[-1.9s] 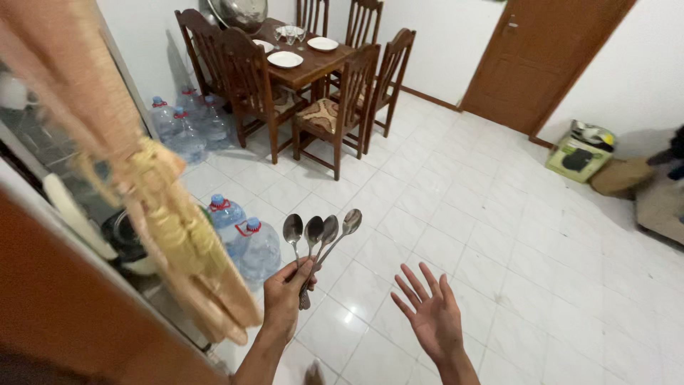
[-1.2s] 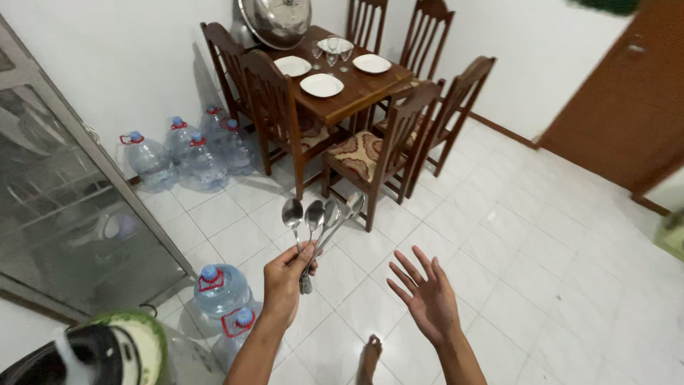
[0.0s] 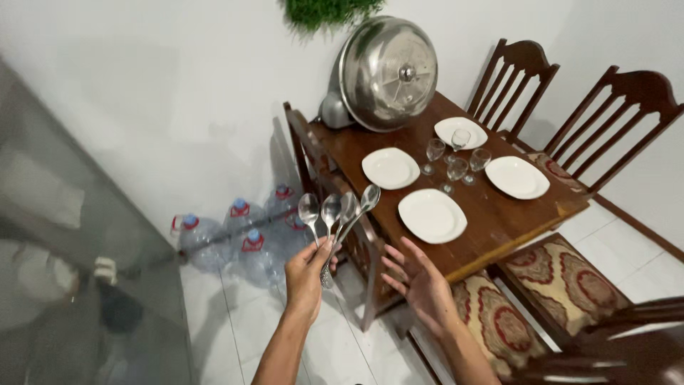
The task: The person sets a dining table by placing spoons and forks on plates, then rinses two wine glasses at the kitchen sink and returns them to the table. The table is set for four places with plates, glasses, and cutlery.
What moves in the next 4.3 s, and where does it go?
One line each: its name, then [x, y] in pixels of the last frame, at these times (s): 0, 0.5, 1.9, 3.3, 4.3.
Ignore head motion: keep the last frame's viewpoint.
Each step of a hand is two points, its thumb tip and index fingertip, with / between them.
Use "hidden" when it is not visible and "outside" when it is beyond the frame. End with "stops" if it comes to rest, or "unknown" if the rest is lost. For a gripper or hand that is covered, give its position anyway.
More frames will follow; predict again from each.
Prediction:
metal spoon: [352, 221] [377, 131] [448, 146] [441, 235] [440, 217]
metal spoon: [340, 227] [369, 132] [441, 146] [406, 134] [423, 123]
metal spoon: [328, 232] [360, 133] [436, 143] [400, 133] [417, 123]
metal spoon: [315, 234] [351, 131] [429, 140] [395, 129] [412, 121]
left hand: [328, 243]/[334, 237] [357, 137]/[362, 139] [428, 144]/[432, 150] [398, 133]/[401, 140] [413, 124]/[418, 129]
right hand: [420, 250]/[403, 239] [402, 154]/[391, 155] [441, 151]/[439, 156] [439, 238]/[442, 245] [418, 123]/[416, 127]

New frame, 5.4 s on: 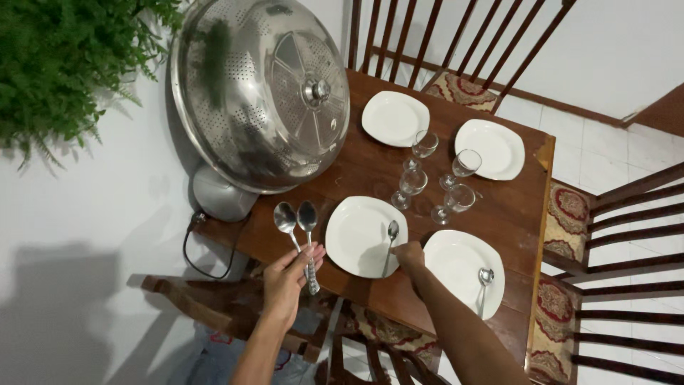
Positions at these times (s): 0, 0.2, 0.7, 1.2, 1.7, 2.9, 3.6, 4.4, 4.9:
metal spoon: [389, 247] [388, 248] [386, 250] hidden hidden hidden hidden hidden [357, 255]
metal spoon: [310, 242] [308, 242] [315, 240] [414, 242] outside outside outside outside [631, 31]
metal spoon: [296, 243] [295, 242] [302, 239] [405, 236] outside outside outside outside [643, 32]
left hand: [306, 250]/[315, 245] [306, 247]/[314, 244] [312, 247]/[320, 244] [414, 250]/[421, 250] outside outside outside outside [651, 25]/[631, 29]
right hand: [390, 247]/[396, 250] [389, 249]/[397, 254] [386, 252]/[396, 255] [512, 261]/[500, 255] outside outside outside outside outside

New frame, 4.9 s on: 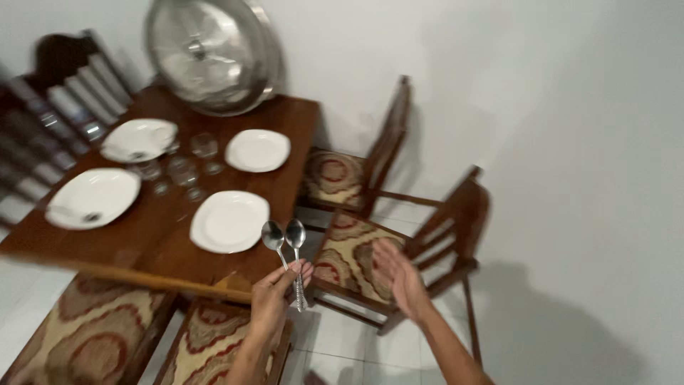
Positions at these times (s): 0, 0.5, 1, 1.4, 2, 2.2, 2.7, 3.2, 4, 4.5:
metal spoon: [297, 259] [217, 250] [176, 233] [197, 214] [228, 201] [245, 204] [256, 214] [251, 208] stops
metal spoon: [283, 260] [201, 247] [164, 220] [186, 201] [195, 205] [194, 212] [189, 215] [199, 182] [235, 132] [277, 134]
left hand: [292, 264]/[302, 259] [217, 255]/[225, 250] [178, 235]/[184, 231] [200, 219]/[204, 217] [206, 223]/[208, 224] [205, 231]/[207, 232] [200, 237]/[202, 237] [207, 202]/[213, 202] [248, 167]/[250, 169] [234, 189]/[242, 189]
right hand: [399, 248]/[382, 239] [267, 144]/[250, 147] [212, 189]/[203, 198] [201, 207]/[199, 214] [228, 198]/[233, 201] [240, 204]/[243, 205] [253, 213]/[254, 209] [218, 148]/[216, 154] [242, 151]/[240, 158] [277, 143]/[279, 142]

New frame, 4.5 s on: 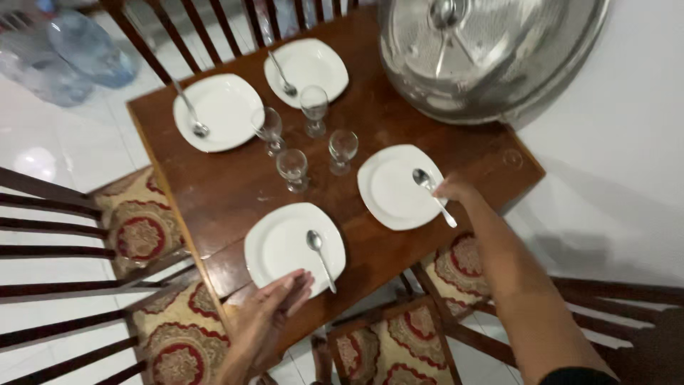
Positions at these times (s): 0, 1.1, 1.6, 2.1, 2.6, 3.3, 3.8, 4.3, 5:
metal spoon: [434, 196] [390, 248] hidden hidden hidden hidden hidden hidden hidden
left hand: [285, 285]/[301, 278] outside/[11, 357] unknown
right hand: [427, 198]/[432, 195] [256, 255]/[260, 219] outside outside outside outside outside outside outside

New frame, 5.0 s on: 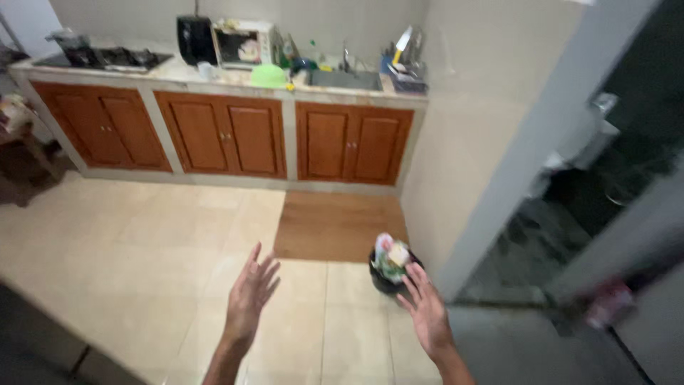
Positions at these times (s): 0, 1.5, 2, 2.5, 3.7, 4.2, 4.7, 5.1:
metal fork: hidden hidden hidden hidden hidden [397, 26] [378, 37] [369, 38]
left hand: [252, 263]/[257, 245] [323, 49]/[325, 52] [355, 39]/[358, 44] [364, 35]/[365, 40] [359, 38]/[360, 43] [363, 39]/[364, 43] [376, 40]/[376, 42] [368, 39]/[369, 42]
right hand: [428, 281]/[415, 265] [379, 59]/[381, 63] [391, 48]/[394, 50] [394, 43]/[395, 43] [401, 51]/[402, 53] [400, 19]/[401, 20] [382, 19]/[381, 21] [400, 32]/[402, 34]

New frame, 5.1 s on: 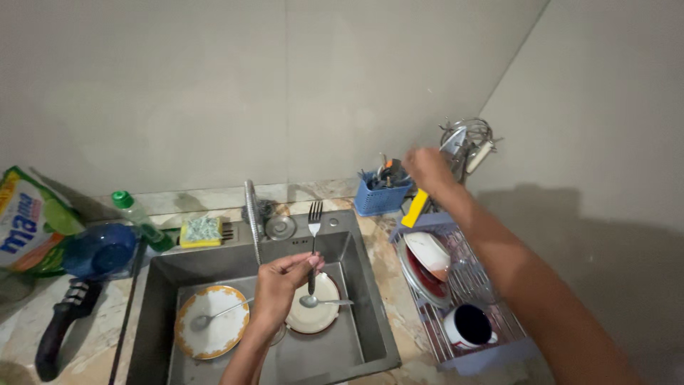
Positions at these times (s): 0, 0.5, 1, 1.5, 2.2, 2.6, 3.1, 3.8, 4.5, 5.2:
metal fork: [313, 244] [290, 251] [285, 248] [290, 233] [321, 244] [294, 245] [264, 245] [263, 247] [288, 235] [300, 237]
metal fork: hidden hidden hidden [391, 163] [330, 249] [304, 246] [276, 247] [274, 247] [296, 237] [310, 241]
metal fork: hidden hidden hidden hidden hidden hidden hidden [379, 183] [373, 162] [322, 241]
left hand: [311, 259]/[316, 255] [288, 266]/[294, 262] [285, 262]/[291, 257] [291, 247]/[296, 239] [321, 263]/[327, 254] [296, 265]/[302, 256] [269, 265]/[274, 256] [267, 265]/[273, 255] [291, 251]/[295, 243] [306, 259]/[308, 245]
right hand: [403, 160]/[408, 163] [390, 187]/[398, 184] [393, 183]/[401, 181] [417, 143]/[421, 140] [347, 206]/[347, 206] [392, 150]/[391, 147] [387, 193]/[393, 193] [385, 177]/[386, 176] [411, 132]/[408, 129] [347, 208]/[345, 208]

